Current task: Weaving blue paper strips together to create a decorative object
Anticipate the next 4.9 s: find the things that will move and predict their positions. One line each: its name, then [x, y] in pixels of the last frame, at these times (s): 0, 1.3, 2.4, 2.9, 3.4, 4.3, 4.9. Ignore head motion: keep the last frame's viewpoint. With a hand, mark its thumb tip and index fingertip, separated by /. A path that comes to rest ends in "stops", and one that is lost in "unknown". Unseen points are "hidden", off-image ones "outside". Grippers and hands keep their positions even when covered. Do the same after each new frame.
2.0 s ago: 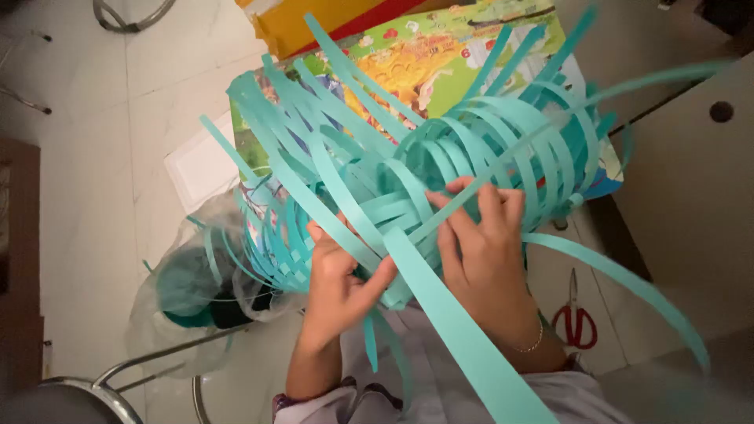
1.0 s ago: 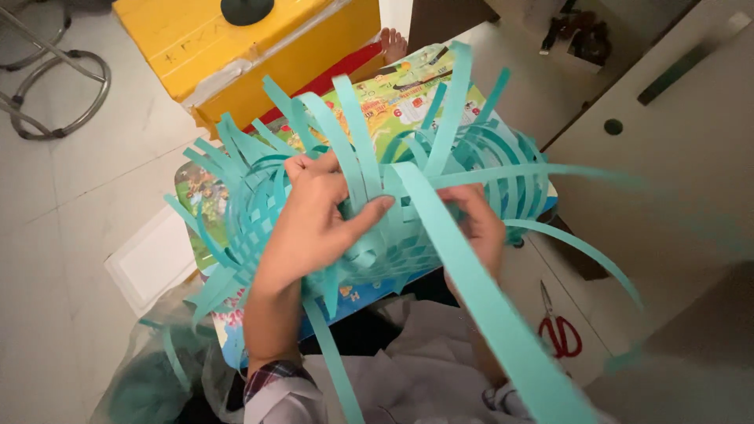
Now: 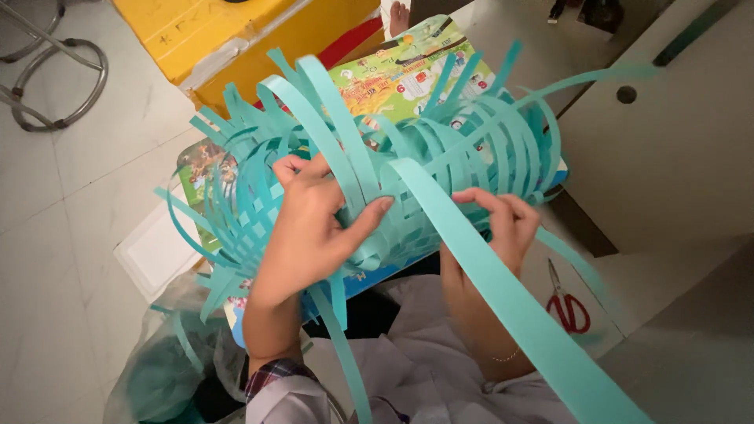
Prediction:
teal woven strip basket: [375, 198] [372, 192] [372, 191] [371, 187] [376, 188] [379, 188] [364, 212]
left hand: [389, 201]/[339, 226] [388, 197]/[347, 226] [385, 190]/[367, 210] [379, 186]/[342, 210] [399, 214]/[385, 227] [382, 206]/[329, 234] [379, 272]/[343, 307]
right hand: [455, 230]/[454, 203] [435, 206]/[425, 207] [436, 215]/[438, 218] [445, 247]/[453, 216] [424, 185]/[426, 173] [411, 199]/[400, 183] [412, 251]/[396, 244]

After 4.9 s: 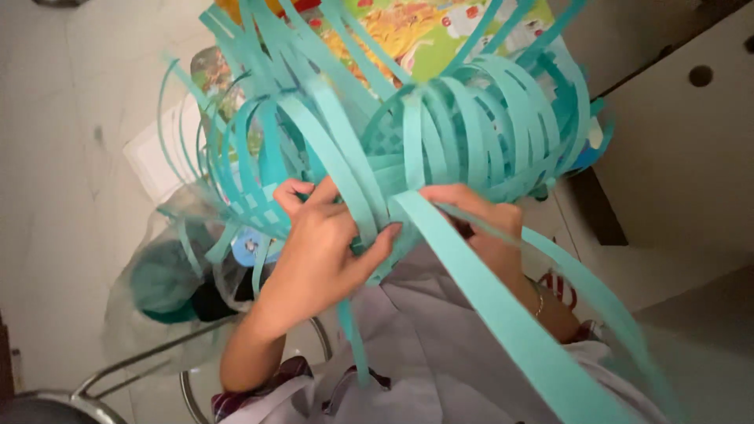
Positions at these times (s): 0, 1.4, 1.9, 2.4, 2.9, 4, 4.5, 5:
teal woven strip basket: [389, 159] [412, 177] [403, 162] [401, 156] [378, 151] [400, 160] [405, 155] [403, 153]
left hand: [393, 226]/[349, 255] [412, 247]/[390, 263] [397, 228]/[370, 249] [402, 221]/[376, 249] [386, 204]/[372, 227] [404, 223]/[377, 240] [411, 224]/[377, 249] [408, 230]/[383, 248]
right hand: [432, 211]/[416, 200] [423, 249]/[441, 203] [416, 237]/[419, 206] [441, 224]/[435, 200] [432, 243]/[449, 250] [410, 201]/[422, 200] [416, 202]/[425, 204] [428, 182]/[435, 170]

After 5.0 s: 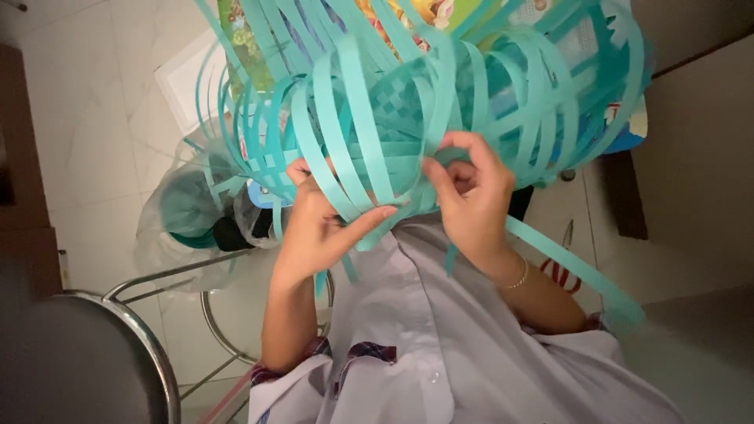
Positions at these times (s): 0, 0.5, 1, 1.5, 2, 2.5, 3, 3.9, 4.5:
teal woven strip basket: [406, 127] [406, 129] [403, 126] [398, 122] [398, 123] [397, 123] [396, 123] [395, 119] [391, 121]
left hand: [398, 210]/[371, 224] [392, 192]/[362, 210] [382, 177]/[372, 198] [377, 177]/[376, 178] [382, 184]/[374, 184] [376, 173]/[367, 187] [383, 186]/[376, 189] [361, 168]/[347, 189] [360, 173]/[349, 183]
right hand: [432, 159]/[440, 148] [409, 171]/[412, 150] [417, 170]/[424, 148] [419, 164]/[428, 164] [422, 170]/[431, 156] [402, 192]/[394, 174] [389, 202]/[405, 196] [422, 161]/[466, 190] [372, 183]/[398, 177]

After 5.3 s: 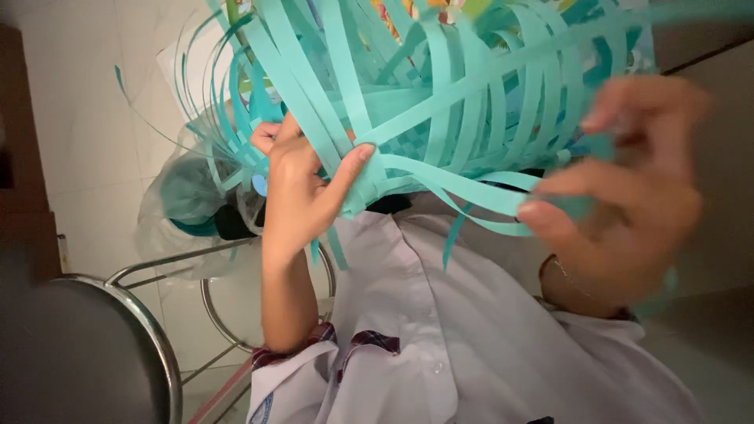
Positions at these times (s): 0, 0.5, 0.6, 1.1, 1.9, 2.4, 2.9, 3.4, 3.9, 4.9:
teal woven strip basket: [412, 100] [397, 98] [396, 99] [404, 100] [403, 95] [413, 102] [398, 69] [381, 89] [400, 80] [390, 86]
left hand: [369, 147]/[356, 167] [363, 135]/[347, 160] [361, 136]/[345, 160] [372, 156]/[355, 171] [384, 193]/[382, 178] [392, 164]/[369, 183] [360, 144]/[298, 173] [365, 152]/[301, 175] [362, 153]/[352, 150] [349, 141]/[290, 178]
right hand: [519, 198]/[537, 190] [646, 271]/[667, 270] [586, 263]/[608, 258] [398, 154]/[421, 148] [419, 137]/[430, 135] [410, 149]/[412, 152] [378, 98]/[372, 117] [408, 145]/[447, 182] [390, 168]/[394, 141] [564, 267]/[588, 263]

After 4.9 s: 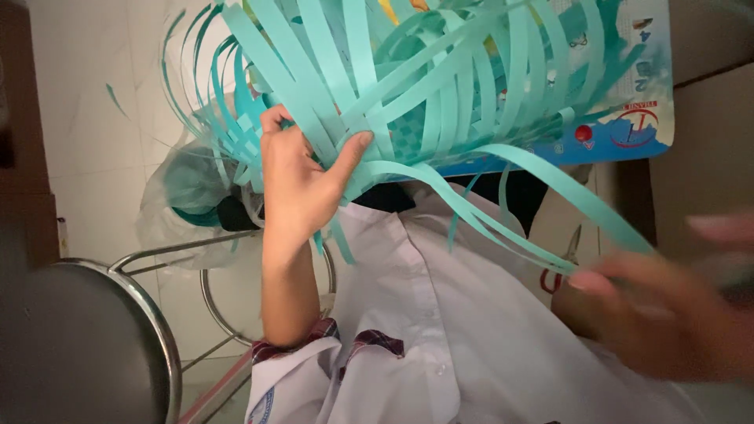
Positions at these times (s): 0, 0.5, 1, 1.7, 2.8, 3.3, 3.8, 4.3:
left hand: [366, 138]/[306, 174] [370, 138]/[313, 176] [370, 141]/[323, 169] [379, 150]/[356, 170] [377, 136]/[387, 139] [377, 130]/[396, 121] stops
right hand: [578, 276]/[602, 272] [700, 212]/[702, 226] [442, 190]/[453, 167] [404, 164]/[447, 137] [519, 175]/[512, 158] [636, 220]/[615, 231] [616, 245]/[611, 226] [540, 222]/[543, 204]

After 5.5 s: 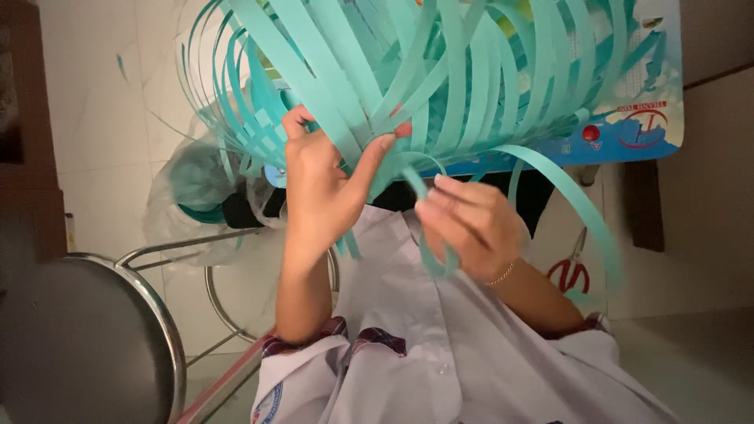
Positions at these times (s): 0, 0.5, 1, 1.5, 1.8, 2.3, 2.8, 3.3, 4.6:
teal woven strip basket: [418, 82] [414, 83] [412, 82] [409, 87] [410, 88] [406, 89] [403, 89] [406, 89] [416, 90]
left hand: [390, 133]/[404, 127] [383, 134]/[400, 122] [379, 129]/[398, 125] [383, 136]/[399, 123] [386, 141]/[401, 131] [383, 141]/[398, 132] [382, 143]/[400, 131] [382, 144]/[402, 133] [391, 153]/[408, 144]
right hand: [422, 210]/[420, 209] [664, 240]/[719, 187] [541, 264]/[505, 245] [671, 244]/[603, 221] [538, 256]/[518, 195] [489, 172]/[493, 179] [603, 243]/[662, 233] [480, 211]/[466, 194] [410, 176]/[422, 200]

